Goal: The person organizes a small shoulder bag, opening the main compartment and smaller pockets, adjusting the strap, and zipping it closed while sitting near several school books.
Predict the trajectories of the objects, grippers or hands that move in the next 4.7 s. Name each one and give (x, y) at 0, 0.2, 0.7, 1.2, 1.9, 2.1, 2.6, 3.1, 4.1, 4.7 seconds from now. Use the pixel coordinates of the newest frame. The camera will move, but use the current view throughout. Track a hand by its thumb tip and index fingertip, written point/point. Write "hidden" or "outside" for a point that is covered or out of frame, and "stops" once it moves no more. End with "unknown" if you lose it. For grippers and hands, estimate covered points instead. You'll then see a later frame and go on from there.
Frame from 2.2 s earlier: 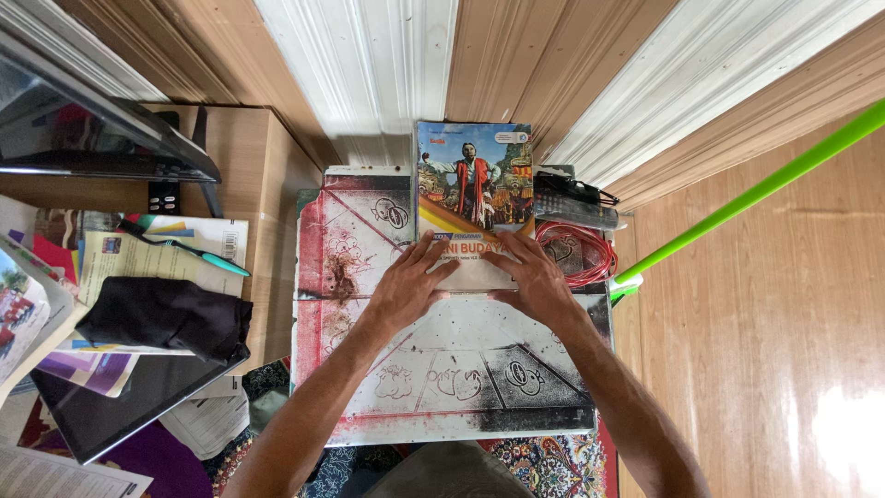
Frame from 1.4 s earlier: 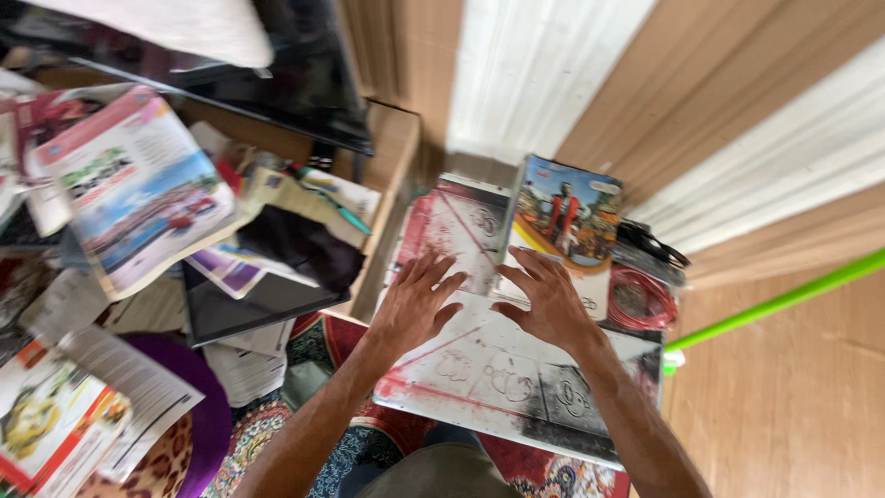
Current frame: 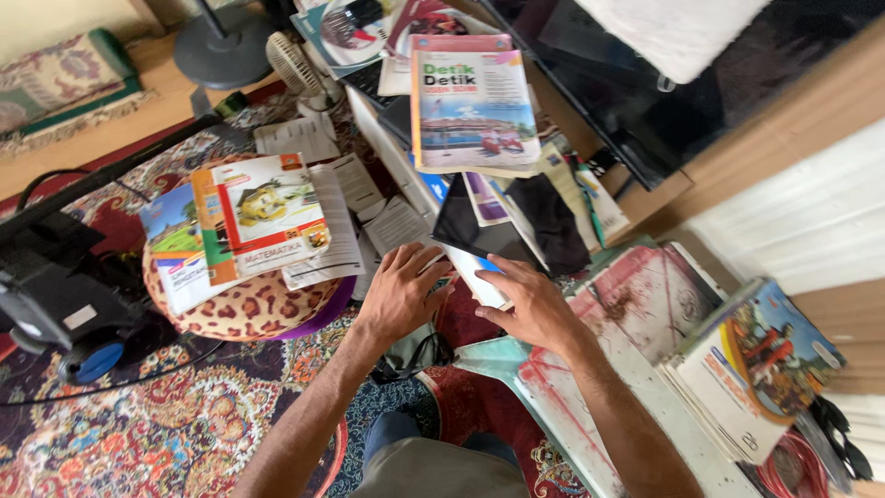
red and white Matematika workbook: (270, 210) (270, 210) (270, 210) (277, 219) (286, 224) (291, 234) (317, 250) (331, 248) (307, 302) (350, 282)
left hand: (447, 292)/(447, 266) (411, 286)/(404, 264) (314, 275)/(304, 260) (276, 262)/(234, 255) (272, 263)/(248, 268) (279, 282)/(272, 286) (305, 276)/(305, 262) (299, 269)/(310, 262) (257, 331)/(271, 320) (303, 306)/(313, 298)
right hand: (480, 315)/(479, 274) (446, 313)/(443, 274) (353, 290)/(352, 258) (328, 266)/(339, 227) (329, 260)/(336, 238) (335, 265)/(334, 242) (385, 282)/(377, 273) (393, 291)/(395, 274) (356, 313)/(350, 302) (397, 300)/(391, 293)

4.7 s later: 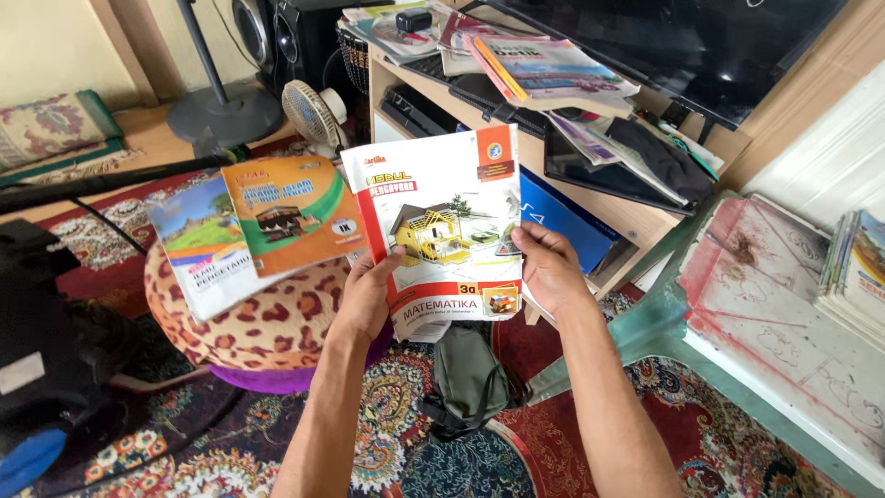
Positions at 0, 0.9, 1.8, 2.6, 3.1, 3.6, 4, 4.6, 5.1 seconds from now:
red and white Matematika workbook: (442, 232) (487, 285) (542, 305) (549, 290) (564, 286) (567, 290) (558, 319) (556, 329) (550, 313)
left hand: (397, 250)/(406, 243) (442, 306)/(451, 297) (532, 324)/(525, 297) (492, 306)/(504, 271) (488, 310)/(510, 301) (492, 314)/(506, 318) (507, 315)/(517, 317) (537, 328)/(542, 332) (506, 316)/(510, 325)
right hand: (518, 231)/(507, 228) (567, 280)/(562, 272) (541, 323)/(527, 310) (589, 314)/(574, 292) (599, 306)/(612, 290) (596, 306)/(612, 288) (576, 317)/(627, 265) (585, 338)/(554, 297) (603, 297)/(584, 291)

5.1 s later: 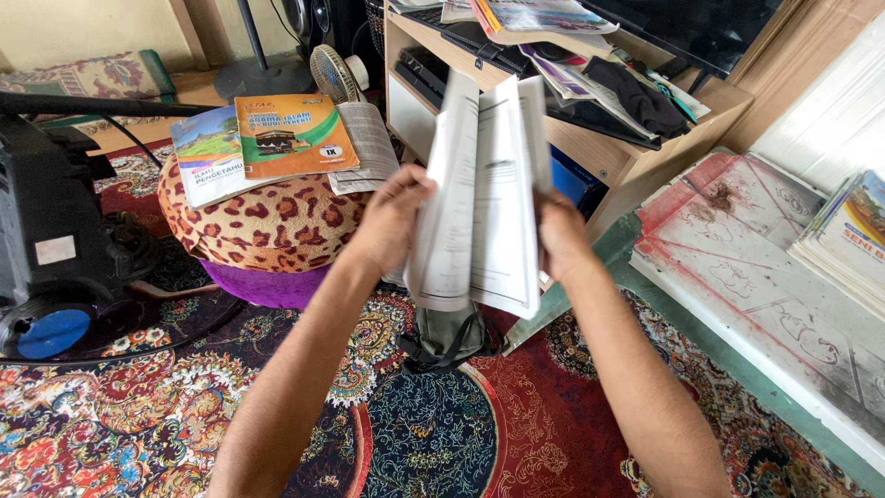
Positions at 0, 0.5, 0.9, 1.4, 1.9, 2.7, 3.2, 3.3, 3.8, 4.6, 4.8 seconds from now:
red and white Matematika workbook: (477, 196) (457, 177) (453, 172) (463, 174) (480, 185) (493, 187) (482, 162) (501, 175) (475, 192) (467, 218) (470, 221)
left hand: (430, 186)/(433, 194) (299, 151)/(304, 152) (292, 150)/(296, 154) (336, 157)/(332, 161) (428, 197)/(423, 202) (452, 187)/(453, 198) (392, 165)/(388, 171) (427, 184)/(421, 186) (504, 250)/(504, 208) (427, 225)/(434, 216) (429, 217)/(437, 214)
right hand: (533, 192)/(519, 189) (589, 188)/(568, 189) (584, 186)/(563, 187) (580, 187)/(559, 187) (549, 196)/(533, 189) (542, 176)/(516, 171) (593, 164)/(565, 157) (579, 164)/(552, 157) (517, 186)/(499, 167) (512, 204)/(502, 207) (510, 210)/(504, 215)

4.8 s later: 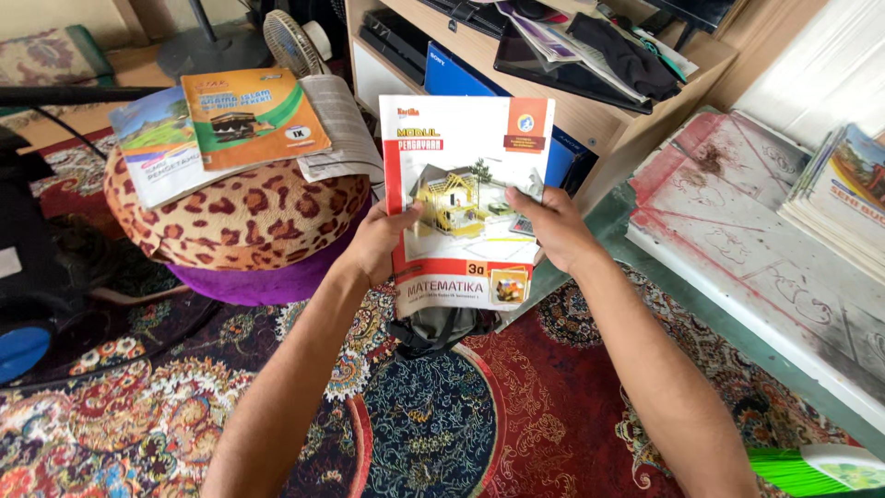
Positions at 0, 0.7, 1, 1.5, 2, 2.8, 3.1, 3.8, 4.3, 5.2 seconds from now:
red and white Matematika workbook: (463, 208) (431, 186) (436, 149) (445, 126) (426, 129) (380, 146) (393, 144) (451, 214) (410, 194) (482, 226)
black cloth: (625, 55) (625, 55) (625, 55) (606, 60) (596, 25) (344, 165) (340, 209) (493, 124) (467, 224) (419, 184)
left hand: (418, 206)/(426, 203) (397, 183)/(408, 181) (399, 151)/(409, 144) (405, 127)/(412, 119) (384, 132)/(399, 129) (312, 156)/(353, 138) (303, 155)/(361, 143) (419, 196)/(472, 198) (360, 174)/(423, 162) (420, 203)/(469, 201)
right hand: (506, 194)/(500, 199) (544, 116)/(546, 95) (583, 49)/(603, 26) (605, 64)/(611, 55) (607, 18)/(613, 24) (345, 208)/(347, 143) (346, 246)/(340, 185) (483, 114)/(503, 72) (462, 207)/(462, 191) (402, 233)/(400, 169)

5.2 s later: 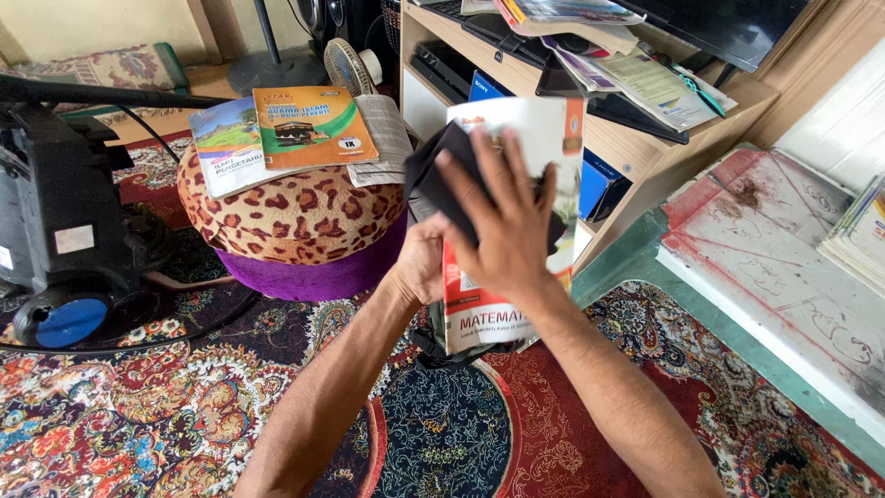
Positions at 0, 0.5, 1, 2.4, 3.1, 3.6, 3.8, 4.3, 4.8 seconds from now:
red and white Matematika workbook: (509, 228) (482, 220) (447, 174) (473, 250) (397, 192) (270, 156) (227, 166) (227, 206) (271, 210)
black cloth: (456, 180) (528, 180) (493, 230) (502, 195) (451, 233) (416, 243) (399, 210) (318, 161) (334, 172)
left hand: (454, 202)/(499, 205) (442, 190)/(495, 191) (394, 156)/(451, 149) (435, 213)/(489, 220) (354, 168)/(399, 157) (210, 146)/(254, 122) (152, 151)/(202, 128) (150, 193)/(194, 177) (189, 192)/(221, 172)
right hand: (436, 225)/(440, 167) (513, 170)/(508, 147) (487, 210)/(496, 189) (497, 197)/(491, 181) (444, 243)/(450, 212) (407, 234)/(405, 222) (398, 212)/(407, 188) (321, 187)/(325, 152) (336, 196)/(344, 177)

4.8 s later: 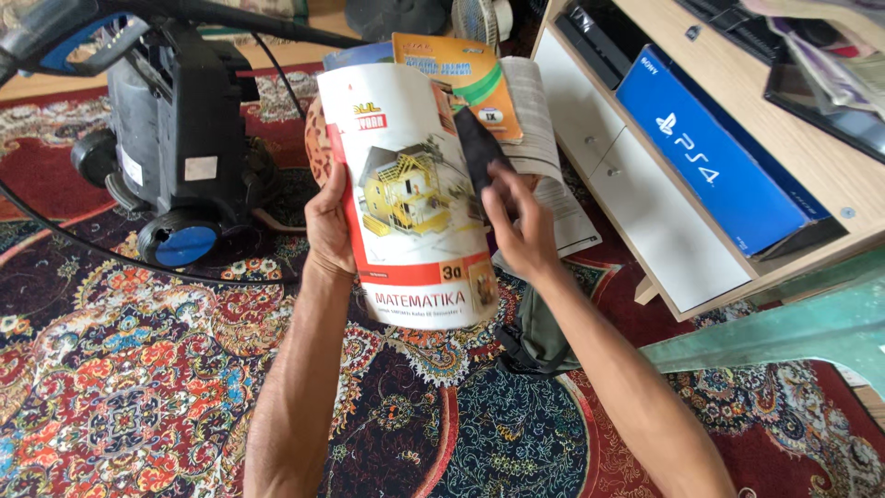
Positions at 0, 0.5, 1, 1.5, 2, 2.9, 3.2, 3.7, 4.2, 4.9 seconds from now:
red and white Matematika workbook: (411, 196) (504, 209) (615, 212) (691, 236) (826, 231) outside outside outside outside outside
left hand: (334, 163)/(368, 144) (433, 186)/(462, 168) (545, 189)/(576, 172) (631, 192)/(644, 185) (742, 188)/(747, 189) outside outside outside outside outside
right hand: (486, 194)/(493, 170) (561, 282)/(553, 260) (676, 299)/(678, 271) (775, 297)/(764, 273) outside outside outside outside outside outside

